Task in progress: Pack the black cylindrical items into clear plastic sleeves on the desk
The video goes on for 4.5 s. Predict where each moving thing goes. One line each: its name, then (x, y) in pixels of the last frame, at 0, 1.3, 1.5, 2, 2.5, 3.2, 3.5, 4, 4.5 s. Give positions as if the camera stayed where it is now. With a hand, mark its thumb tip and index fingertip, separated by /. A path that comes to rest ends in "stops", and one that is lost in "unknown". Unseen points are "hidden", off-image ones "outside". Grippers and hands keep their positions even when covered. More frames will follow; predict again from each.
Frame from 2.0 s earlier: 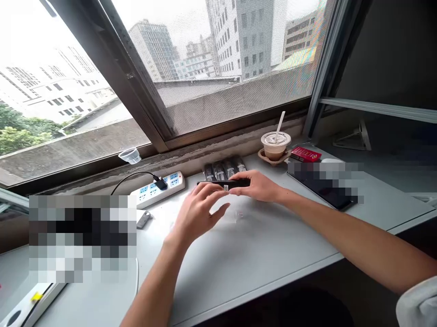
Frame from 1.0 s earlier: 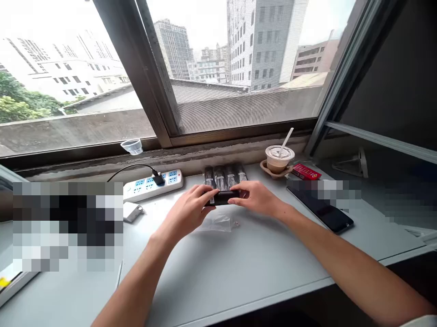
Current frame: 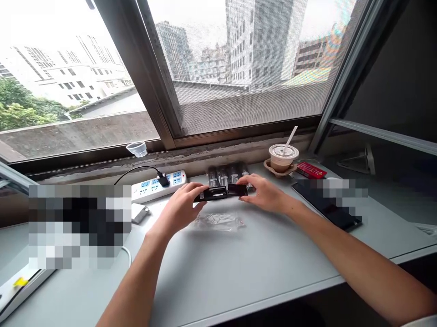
black remote control: (212, 193) (229, 199) (232, 200) (234, 206) (245, 187) (234, 191) (235, 198) (228, 243) (222, 253)
clear plastic sleeve: (221, 222) (221, 222) (221, 222) (221, 222) (225, 221) (211, 245) (220, 253) (226, 253) (222, 252)
left hand: (205, 201)/(210, 189) (223, 206)/(231, 191) (226, 208)/(236, 195) (231, 212)/(236, 199) (217, 231)/(225, 207) (232, 219)/(234, 195) (233, 203)/(230, 198) (234, 198)/(231, 202) (230, 200)/(225, 195)
right hand: (242, 199)/(236, 187) (237, 189)/(233, 194) (236, 191)/(233, 195) (236, 203)/(231, 198) (243, 193)/(252, 161) (235, 197)/(245, 168) (236, 191)/(241, 172) (233, 198)/(237, 203) (236, 197)/(235, 186)

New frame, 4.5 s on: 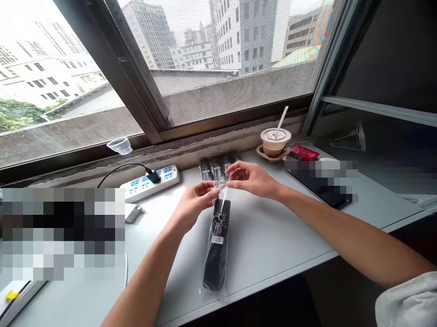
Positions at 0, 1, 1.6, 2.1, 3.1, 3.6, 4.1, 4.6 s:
black remote control: (217, 244) (211, 239) (222, 229) (223, 221) (191, 181) (195, 178) (183, 173) (183, 173)
black remote control: (235, 159) (235, 159) (235, 159) (235, 159) (235, 159) (240, 163) (224, 172) (204, 170)
clear plastic sleeve: (217, 243) (214, 235) (223, 228) (223, 220) (191, 179) (195, 178) (183, 173) (183, 173)
clear plastic sleeve: (235, 159) (235, 159) (235, 159) (235, 159) (235, 159) (240, 163) (224, 172) (204, 170)
left hand: (221, 190)/(218, 186) (210, 183)/(210, 185) (225, 199)/(218, 206) (226, 205)/(219, 214) (195, 178)/(188, 170) (199, 170)/(193, 171) (220, 177)/(215, 173) (176, 173)/(177, 163)
right hand: (228, 187)/(227, 176) (226, 196)/(216, 191) (225, 201)/(228, 189) (226, 195)/(231, 185) (243, 178)/(238, 162) (241, 175)/(235, 175) (224, 193)/(218, 187) (236, 160)/(232, 162)

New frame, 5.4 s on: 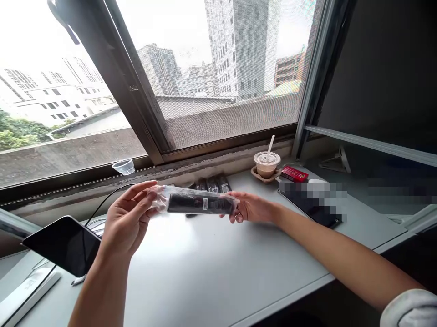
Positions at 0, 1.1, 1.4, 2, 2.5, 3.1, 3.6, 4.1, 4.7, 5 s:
black remote control: (201, 203) (235, 192) (232, 193) (215, 194) (216, 208) (216, 207) (192, 206) (197, 204) (212, 208) (219, 212)
clear plastic sleeve: (194, 202) (198, 224) (201, 227) (201, 239) stops
black battery cover: hidden hidden hidden hidden hidden (228, 203) (222, 194) (223, 196) (223, 203) hidden
left hand: (160, 194)/(157, 184) (197, 232)/(200, 215) (209, 230)/(213, 220) (218, 231)/(220, 219) (203, 217)/(223, 207) (208, 217)/(213, 201) (190, 212)/(193, 198) (194, 212)/(196, 199) (207, 216)/(212, 201) (213, 222)/(222, 208)
right hand: (230, 195)/(219, 202) (237, 179)/(240, 183) (232, 186)/(233, 186) (224, 203)/(221, 197) (222, 217)/(215, 213) (223, 212)/(221, 205) (230, 200)/(226, 200) (229, 203)/(222, 189) (226, 197)/(223, 198) (224, 206)/(225, 204)

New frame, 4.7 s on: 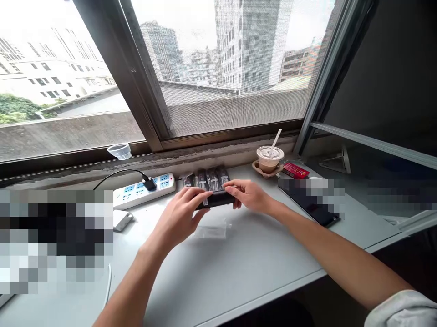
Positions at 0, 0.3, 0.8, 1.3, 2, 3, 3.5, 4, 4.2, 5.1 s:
black remote control: (213, 199) (221, 205) (230, 189) (232, 198) (225, 191) (211, 267) (211, 260) (213, 252) (215, 246) (218, 241)
clear plastic sleeve: (208, 231) (208, 231) (208, 231) (197, 222) (200, 235) (213, 268) (211, 263) (213, 253) (215, 248) (219, 245)
left hand: (206, 208)/(212, 193) (212, 214)/(222, 200) (216, 231)/(219, 208) (205, 228)/(212, 213) (219, 219)/(217, 196) (219, 202)/(216, 208) (215, 198)/(211, 203) (213, 198)/(214, 200) (215, 201)/(216, 206) (209, 197)/(212, 202)
right hand: (226, 190)/(223, 191) (225, 198)/(225, 197) (231, 191)/(227, 171) (230, 203)/(231, 168) (223, 198)/(238, 165) (221, 209)/(221, 213) (225, 209)/(215, 200) (222, 203)/(219, 212) (223, 199)/(217, 207) (226, 200)/(218, 200)

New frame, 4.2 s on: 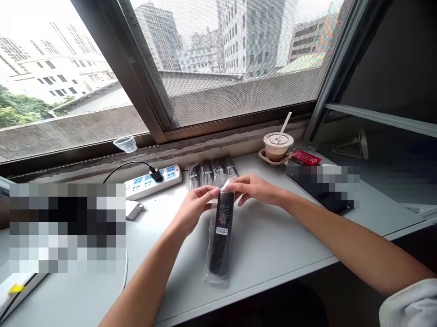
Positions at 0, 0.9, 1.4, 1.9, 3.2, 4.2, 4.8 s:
black remote control: (222, 233) (225, 230) (231, 233) (233, 218) (241, 232) (235, 230) (238, 213)
clear plastic sleeve: (221, 234) (225, 231) (230, 233) (231, 217) (239, 231) (235, 230) (236, 213)
left hand: (220, 189)/(222, 195) (214, 185)/(218, 190) (229, 199)/(223, 188) (229, 195)/(227, 186) (220, 188)/(223, 191) (216, 188)/(222, 190) (227, 192)/(220, 184)
right hand: (228, 187)/(223, 195) (232, 188)/(223, 188) (228, 195)/(226, 190) (233, 171)/(226, 170) (227, 183)/(224, 187) (233, 186)/(228, 189) (228, 195)/(224, 168)

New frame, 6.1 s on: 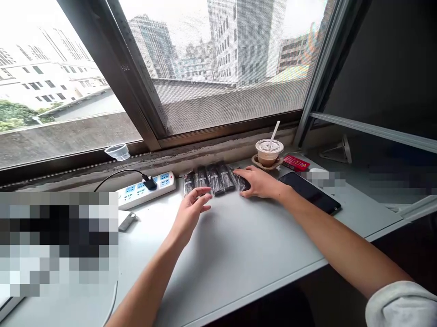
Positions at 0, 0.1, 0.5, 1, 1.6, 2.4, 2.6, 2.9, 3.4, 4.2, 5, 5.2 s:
black remote control: (241, 180) (240, 178) (239, 169) stops
black remote control: (226, 178) (226, 178) (226, 178) (228, 177) (203, 181) (204, 192) (211, 197) (215, 201) (211, 200) (232, 185) (218, 196) (218, 198)
clear plastic sleeve: (241, 180) (240, 178) (239, 169) stops
clear plastic sleeve: (226, 178) (226, 178) (226, 178) (228, 177) (204, 181) (190, 191) (204, 197) (211, 201) (205, 202) (208, 212) (214, 215) (214, 215)
left hand: (211, 194)/(211, 191) (210, 194)/(211, 191) (211, 193)/(212, 192) (211, 187)/(212, 186) (179, 179)/(181, 172) (157, 177)/(154, 170) (202, 206)/(200, 178) (202, 212)/(206, 193) (200, 213)/(204, 199) (205, 217)/(208, 202) (209, 203)/(219, 191) (211, 206)/(221, 193)
right hand: (241, 194)/(232, 172) (239, 189)/(232, 170) (233, 194)/(227, 179) (226, 186)/(220, 186) (236, 164)/(229, 169) (227, 194)/(218, 194) (226, 197)/(218, 197) (228, 197)/(223, 197) (229, 198)/(228, 192) (227, 188)/(225, 168) (222, 198)/(224, 195) (222, 199)/(225, 198)

